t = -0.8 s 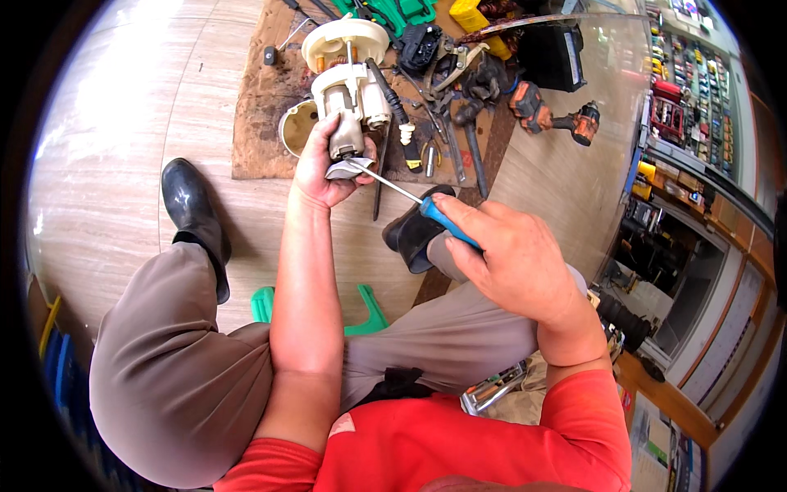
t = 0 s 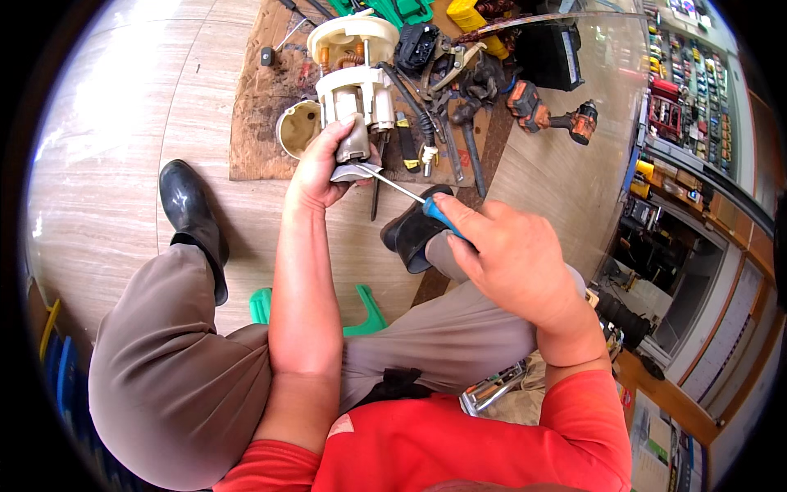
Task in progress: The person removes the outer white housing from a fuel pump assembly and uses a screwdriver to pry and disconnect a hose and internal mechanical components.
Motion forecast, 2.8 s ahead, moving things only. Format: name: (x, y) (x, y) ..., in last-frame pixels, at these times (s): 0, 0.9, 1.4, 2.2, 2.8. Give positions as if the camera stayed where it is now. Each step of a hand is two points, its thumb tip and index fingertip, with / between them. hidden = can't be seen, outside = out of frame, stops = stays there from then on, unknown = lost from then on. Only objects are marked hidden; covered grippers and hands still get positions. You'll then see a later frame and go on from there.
white fuel pump assembly: (352, 91) (327, 90) (326, 89) (325, 89) (333, 87)
blue-handled screwdriver: (428, 205) (404, 203) (407, 202) (408, 200) (422, 192)
left hand: (345, 116)/(365, 128) (316, 113)/(341, 120) (314, 111)/(344, 120) (312, 110)/(349, 122) (333, 110)/(354, 122)
right hand: (462, 241)/(448, 204) (424, 239)/(418, 203) (427, 236)/(419, 201) (431, 233)/(422, 201) (450, 223)/(441, 190)

